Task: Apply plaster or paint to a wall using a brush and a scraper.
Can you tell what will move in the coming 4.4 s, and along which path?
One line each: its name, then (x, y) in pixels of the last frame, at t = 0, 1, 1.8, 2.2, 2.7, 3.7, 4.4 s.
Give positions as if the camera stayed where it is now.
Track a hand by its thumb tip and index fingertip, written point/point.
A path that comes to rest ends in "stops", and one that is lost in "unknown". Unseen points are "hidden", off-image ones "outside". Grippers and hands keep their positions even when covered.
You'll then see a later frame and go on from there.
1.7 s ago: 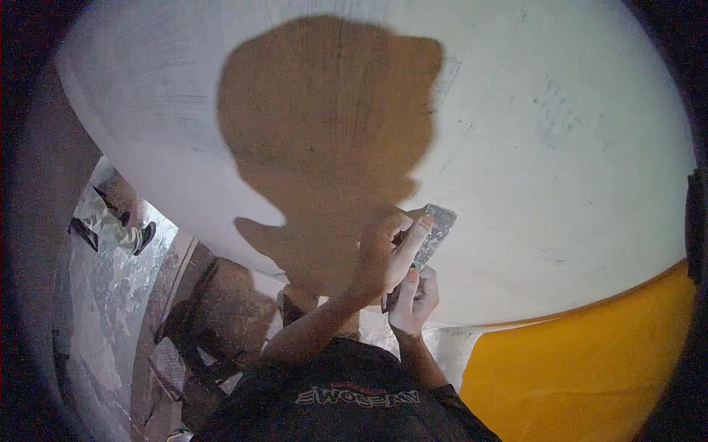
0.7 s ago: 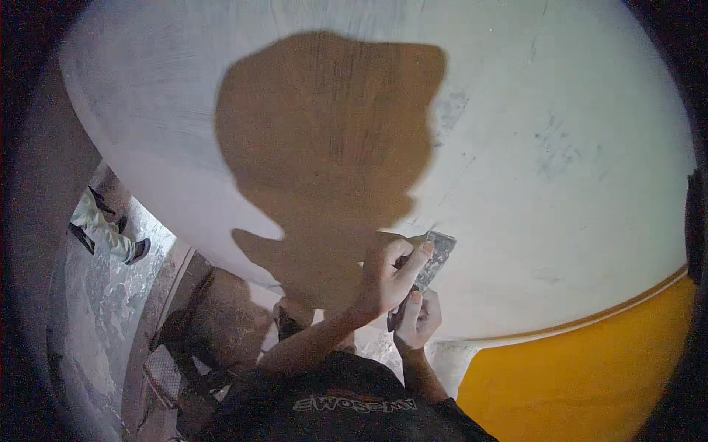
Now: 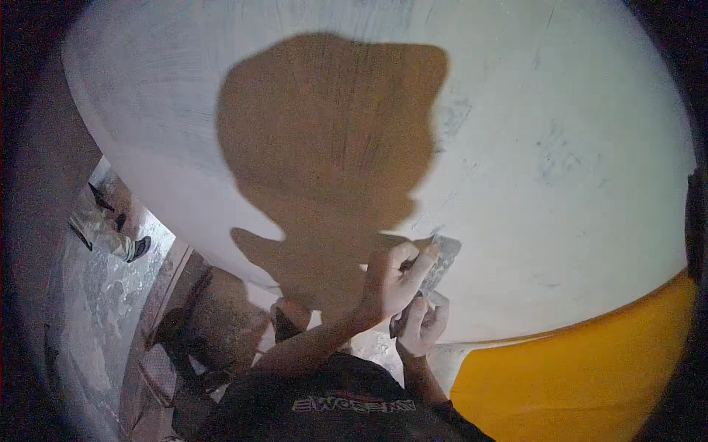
metal scraper with dark handle: (427, 283) (434, 291) (444, 280) (444, 263) (436, 274) (441, 265) (445, 270)
left hand: (432, 251)/(415, 273) (439, 261)/(417, 283) (453, 246)/(424, 269) (446, 231)/(422, 261) (442, 234)/(418, 263) (450, 230)/(422, 257) (454, 231)/(430, 253)
right hand: (419, 301)/(421, 291) (426, 307)/(429, 305) (435, 302)/(436, 301) (432, 288)/(434, 288) (424, 298)/(425, 297) (426, 288)/(428, 291) (428, 291)/(431, 294)

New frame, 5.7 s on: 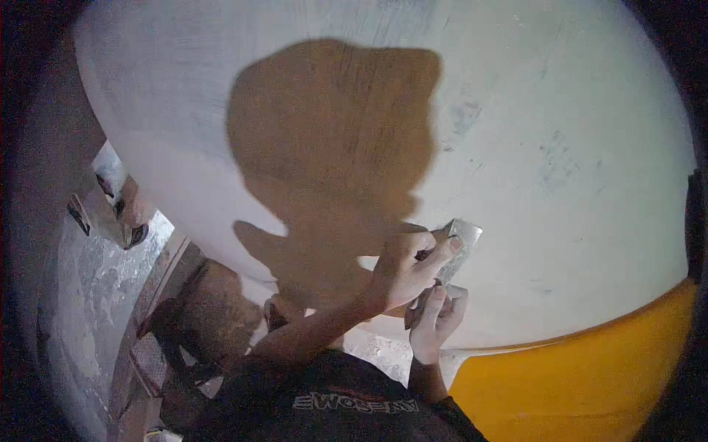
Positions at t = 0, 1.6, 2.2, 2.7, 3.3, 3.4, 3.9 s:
metal scraper with dark handle: (446, 271) (442, 273) (439, 268) (428, 264) (429, 241) (419, 247) (418, 240)
left hand: (454, 249)/(424, 271) (451, 243)/(421, 268) (448, 240)/(415, 264) (438, 232)/(410, 256) (432, 215)/(404, 240) (425, 216)/(396, 242) (423, 211)/(395, 235)
right hand: (438, 293)/(435, 298) (429, 295)/(429, 299) (429, 287)/(428, 290) (419, 283)/(420, 287) (419, 265)/(420, 269) (409, 268)/(411, 272) (409, 263)/(411, 266)

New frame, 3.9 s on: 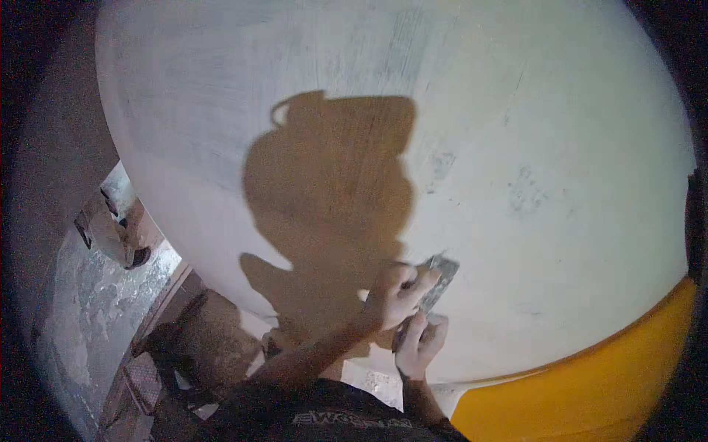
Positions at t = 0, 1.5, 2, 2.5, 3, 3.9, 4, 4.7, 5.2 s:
metal scraper with dark handle: (428, 299) (420, 315) (411, 326) (416, 324) (414, 306) (416, 299) (409, 304) (411, 314) (408, 313)
left hand: (434, 277)/(409, 296) (423, 298)/(409, 319) (420, 308)/(392, 322) (423, 307)/(393, 322) (417, 287)/(393, 302) (420, 279)/(394, 295) (417, 279)/(388, 294) (418, 292)/(389, 309) (418, 289)/(393, 306)
right hand: (419, 317)/(420, 319) (408, 333)/(410, 334) (401, 339)/(406, 342) (404, 340)/(408, 341) (404, 323)/(406, 324) (400, 320)/(405, 319) (398, 318)/(403, 318) (403, 328)/(406, 328) (397, 324)/(402, 327)

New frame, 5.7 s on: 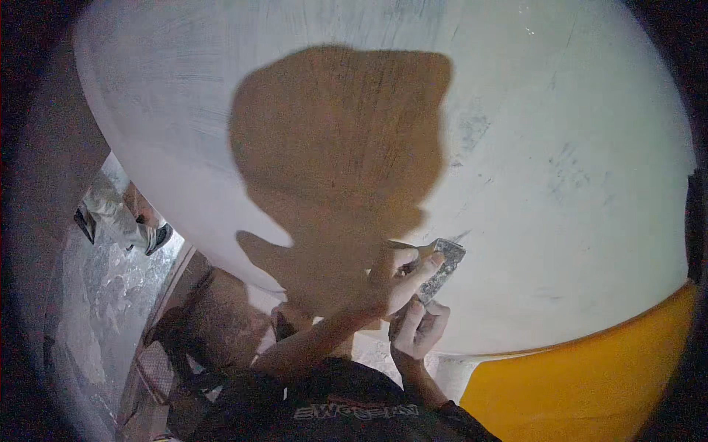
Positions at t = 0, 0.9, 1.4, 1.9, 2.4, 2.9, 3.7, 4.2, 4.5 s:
metal scraper with dark handle: (430, 287) (424, 293) (430, 284) (424, 290) (433, 279) (427, 290) (439, 276) (421, 300) (428, 294)
left hand: (440, 262)/(413, 280) (435, 269)/(409, 292) (435, 261)/(407, 282) (432, 258)/(410, 280) (442, 252)/(429, 275) (432, 258)/(417, 283) (452, 248)/(430, 277) (426, 273)/(408, 291) (439, 262)/(431, 288)
right hand: (418, 307)/(423, 307) (413, 309)/(419, 312) (410, 309)/(415, 306) (416, 308)/(418, 309) (419, 302)/(423, 301) (417, 307)/(421, 306) (426, 297)/(431, 299) (412, 317)/(419, 319) (425, 313)/(446, 293)

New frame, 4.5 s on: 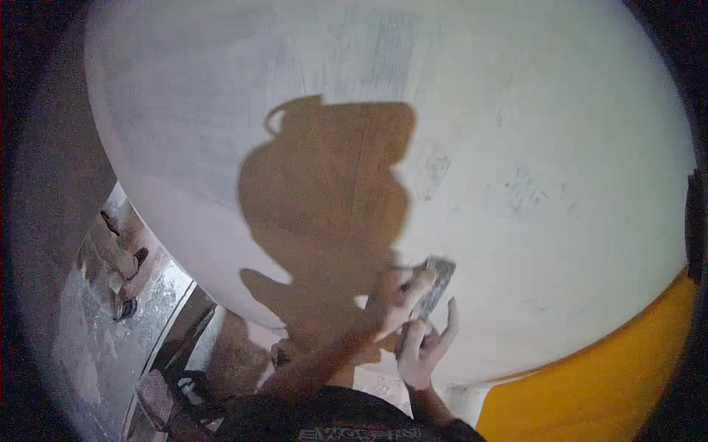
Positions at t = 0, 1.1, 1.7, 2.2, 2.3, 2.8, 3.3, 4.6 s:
metal scraper with dark handle: (424, 304) (427, 305) (421, 308) (410, 327) (411, 325) (430, 315) (477, 298) (505, 277)
left hand: (431, 272)/(426, 299) (433, 275)/(410, 303) (421, 318)/(406, 327) (398, 340)/(398, 331) (403, 338)/(405, 330) (399, 342)/(410, 325) (427, 346)/(428, 343) (422, 347)/(414, 353)
right hand: (423, 322)/(441, 303) (417, 325)/(444, 304) (425, 327)/(428, 309) (417, 318)/(411, 322) (420, 318)/(409, 321) (439, 304)/(436, 303) (475, 291)/(480, 284) (496, 279)/(514, 255)

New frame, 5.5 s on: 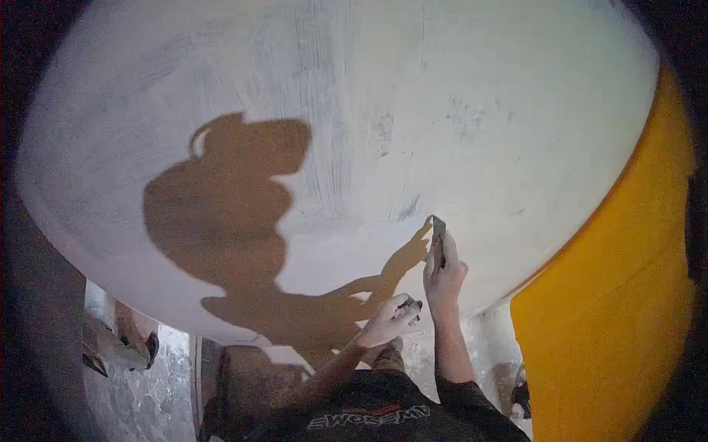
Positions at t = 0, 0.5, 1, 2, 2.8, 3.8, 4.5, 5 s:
metal scraper with dark handle: (439, 245) (437, 244) (440, 243) (455, 236) (471, 203) (472, 184) (508, 188) (477, 176)
left hand: (416, 307)/(415, 310) (413, 310)/(414, 315) (414, 308)/(413, 309) (404, 314)/(402, 320) (417, 310)/(413, 317) (411, 307)/(408, 315) (437, 316)/(434, 327) (423, 316)/(419, 326)
right hand: (434, 249)/(442, 228) (434, 242)/(438, 228) (432, 239)/(437, 229) (449, 231)/(449, 223) (462, 212)/(465, 178) (472, 196)/(440, 172) (506, 204)/(478, 175) (479, 193)/(455, 162)

